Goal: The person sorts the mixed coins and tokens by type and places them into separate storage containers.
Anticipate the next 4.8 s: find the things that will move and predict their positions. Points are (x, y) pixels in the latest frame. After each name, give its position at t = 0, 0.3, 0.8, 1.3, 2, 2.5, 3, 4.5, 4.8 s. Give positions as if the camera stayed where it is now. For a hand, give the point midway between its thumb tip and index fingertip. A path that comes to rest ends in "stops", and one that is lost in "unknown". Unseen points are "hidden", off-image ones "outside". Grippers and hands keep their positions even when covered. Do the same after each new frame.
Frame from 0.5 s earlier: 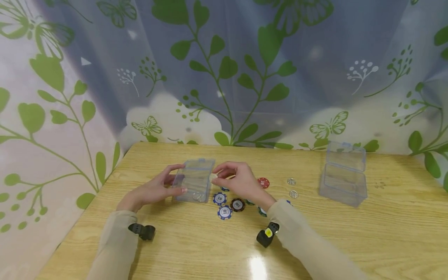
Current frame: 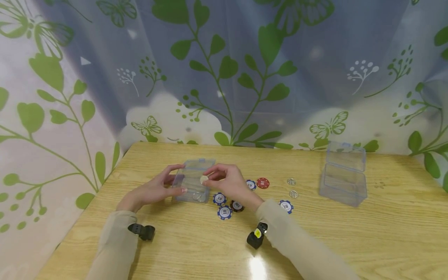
silver coin: (204, 180) (201, 180) (200, 180) (199, 180) (192, 196) (192, 196) (192, 196) hidden hidden
right hand: (205, 177) (202, 177) (200, 179) (201, 179) (202, 179) (203, 180) (209, 181) (262, 177) (271, 179)

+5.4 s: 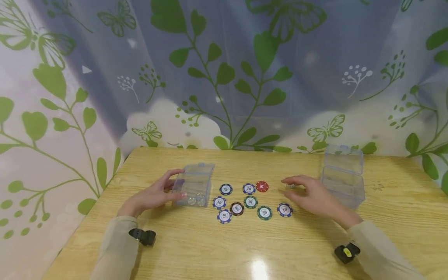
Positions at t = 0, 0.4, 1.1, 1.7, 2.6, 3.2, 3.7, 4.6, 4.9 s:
silver coin: (292, 197) (292, 197) (293, 197) (294, 198) (293, 197) (291, 196) (287, 193) (269, 187) (261, 185)
right hand: (281, 185) (288, 190) (287, 195) (289, 197) (286, 197) (287, 195) (283, 192) (266, 186) (259, 184)

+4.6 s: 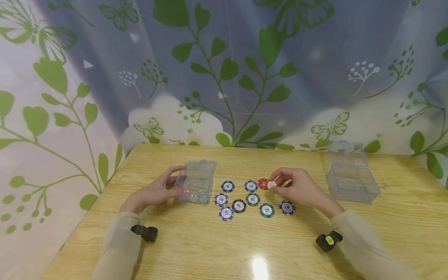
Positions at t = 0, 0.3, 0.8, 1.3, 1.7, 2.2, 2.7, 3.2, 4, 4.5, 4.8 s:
silver coin: (272, 185) (264, 183) (252, 181) (241, 179) (231, 179) (222, 180) (214, 180) (208, 179) (200, 182) (193, 190) (193, 190)
right hand: (268, 184) (261, 182) (250, 181) (240, 179) (229, 178) (220, 178) (213, 179) (207, 178) (199, 181) stops

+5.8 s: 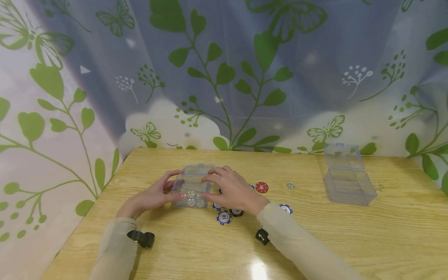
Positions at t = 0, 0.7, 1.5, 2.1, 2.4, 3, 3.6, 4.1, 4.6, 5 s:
right hand: (203, 186) (212, 183) (229, 182) (244, 178) (250, 178) (263, 179) (275, 177) (282, 180) (284, 184) (284, 184)

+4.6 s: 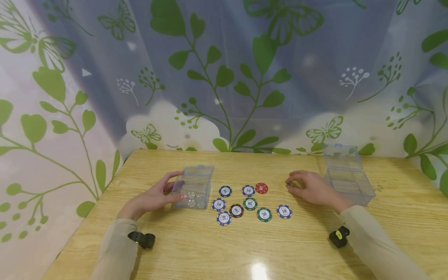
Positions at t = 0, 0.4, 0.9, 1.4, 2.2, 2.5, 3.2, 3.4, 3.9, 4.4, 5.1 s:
silver coin: (289, 186) (289, 186) (290, 186) (290, 187) (290, 188) (290, 189) (290, 188) (290, 188) (287, 187) (281, 185) (268, 183)
right hand: (283, 184) (283, 184) (285, 185) (286, 186) (288, 188) (286, 187) (285, 187) (286, 187) (283, 185) (277, 185) (265, 183)

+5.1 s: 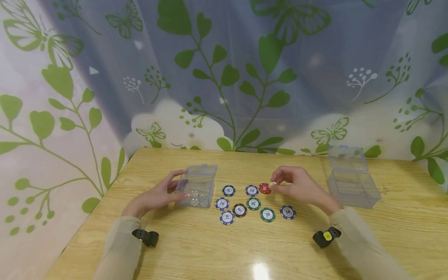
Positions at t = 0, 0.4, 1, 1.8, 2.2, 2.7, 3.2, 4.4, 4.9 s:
silver coin: (272, 184) (262, 183) (246, 182) (228, 180) (215, 181) (206, 182) (203, 183) (195, 193) hidden
right hand: (268, 183) (259, 182) (244, 182) (226, 179) (214, 181) (206, 181) (203, 181) (206, 184) (222, 183)

